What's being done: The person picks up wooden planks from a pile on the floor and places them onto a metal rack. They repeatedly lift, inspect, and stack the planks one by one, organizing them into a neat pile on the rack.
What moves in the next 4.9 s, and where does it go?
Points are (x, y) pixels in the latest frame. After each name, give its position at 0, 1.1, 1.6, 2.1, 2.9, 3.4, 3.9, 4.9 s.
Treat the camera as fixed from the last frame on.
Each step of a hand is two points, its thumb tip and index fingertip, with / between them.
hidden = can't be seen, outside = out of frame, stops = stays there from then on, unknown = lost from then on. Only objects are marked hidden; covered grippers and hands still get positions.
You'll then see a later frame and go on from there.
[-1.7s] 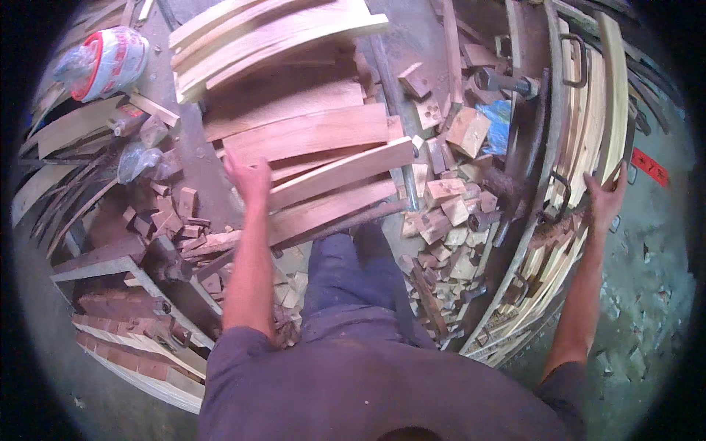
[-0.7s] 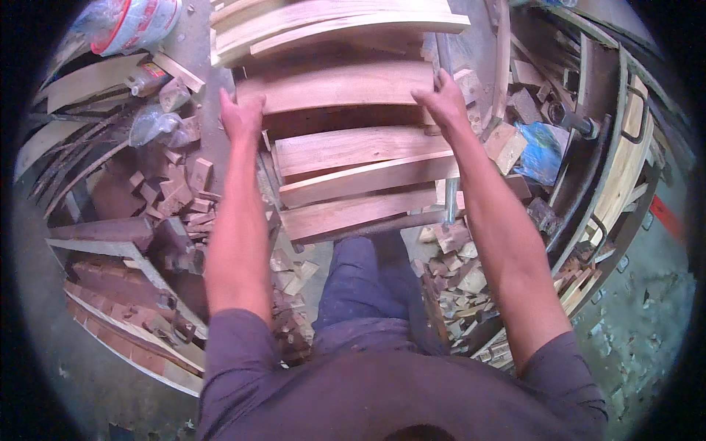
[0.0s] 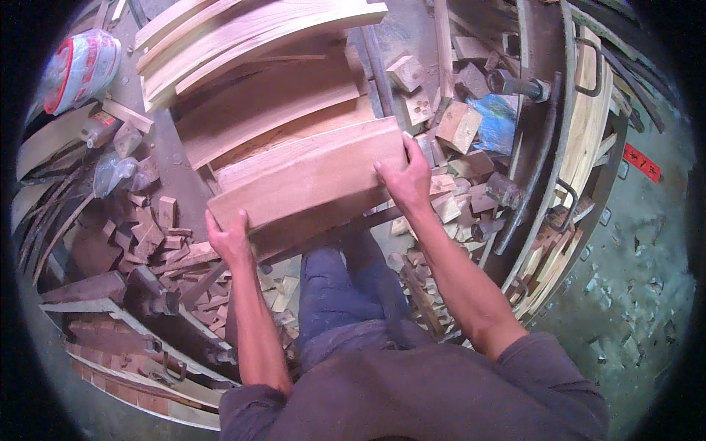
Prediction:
smooth wooden plank: (307, 179) (279, 111) (277, 120) (339, 201) (412, 354) (428, 396) (410, 404) (439, 385)
small stack of wooden planks: (303, 149) hidden (270, 97) (346, 179) (438, 343) (440, 392) (415, 404) (446, 383)
left hand: (240, 209)/(214, 203) (197, 126)/(199, 130) (201, 134)/(190, 134) (251, 150)/(258, 151) (362, 301)/(369, 300) (470, 372)/(470, 353) (445, 401)/(444, 390) (455, 376)/(451, 369)
right hand: (380, 162)/(403, 135) (341, 75)/(354, 68) (353, 87)/(344, 88) (433, 236)/(419, 214) (439, 386)/(441, 365) (413, 418)/(415, 405) (377, 414)/(378, 407) (437, 396)/(436, 390)

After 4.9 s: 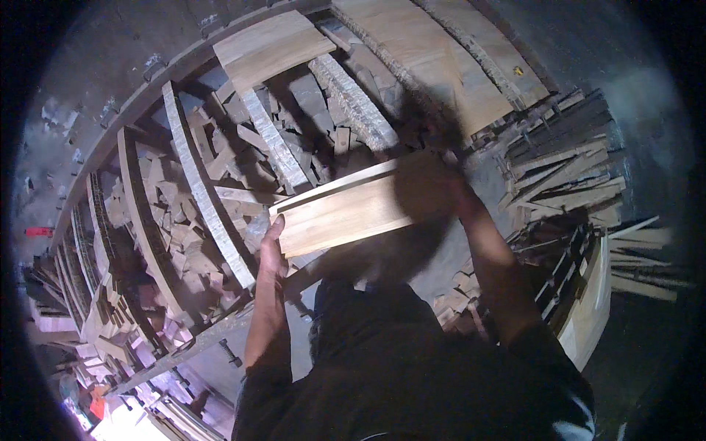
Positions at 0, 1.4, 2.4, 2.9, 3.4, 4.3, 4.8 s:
smooth wooden plank: (359, 212) (353, 171) (324, 114) (306, 88) (291, 90) (282, 74) (291, 73)
small stack of wooden planks: (351, 184) (335, 159) (339, 170) (341, 176) stops
left hand: (280, 217)/(290, 213) (305, 205)/(288, 207) (227, 196)/(228, 183) (232, 138)/(236, 135) (287, 149)/(261, 156) (286, 151)/(266, 155) (290, 240)/(281, 252)
right hand: (434, 165)/(428, 160) (399, 152)/(399, 145) (393, 100)/(391, 70) (370, 84)/(359, 69) (317, 105)/(296, 88) (315, 82)/(296, 68) (379, 179)/(349, 159)

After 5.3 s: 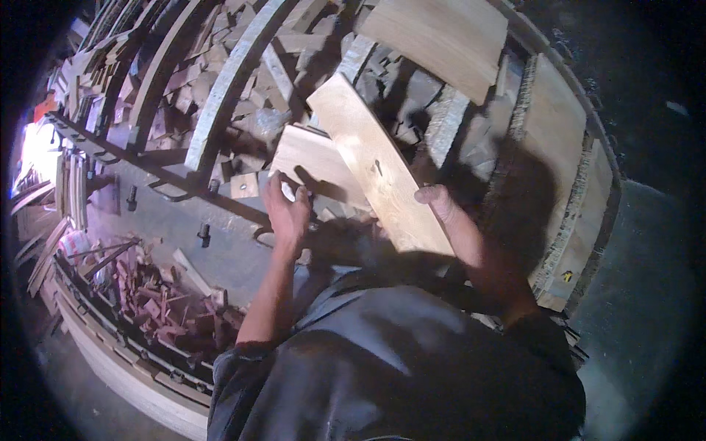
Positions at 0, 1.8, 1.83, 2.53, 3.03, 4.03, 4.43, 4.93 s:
knotty wooden plank: (378, 168) (401, 110) (402, 110) (417, 106) (350, 149) (283, 162) (264, 172) (238, 192)
left hand: (302, 189)/(278, 172) (326, 156)/(298, 144) (326, 156)/(299, 143) (326, 151)/(297, 140) (352, 161)/(360, 138) (280, 160)/(292, 133) (270, 181)/(279, 143) (242, 198)/(248, 154)
right hand: (421, 197)/(381, 186) (468, 149)/(469, 146) (469, 151)/(472, 148) (478, 155)/(488, 130) (426, 223)/(436, 197) (331, 238)/(345, 216) (343, 250)/(345, 231) (297, 280)/(311, 242)

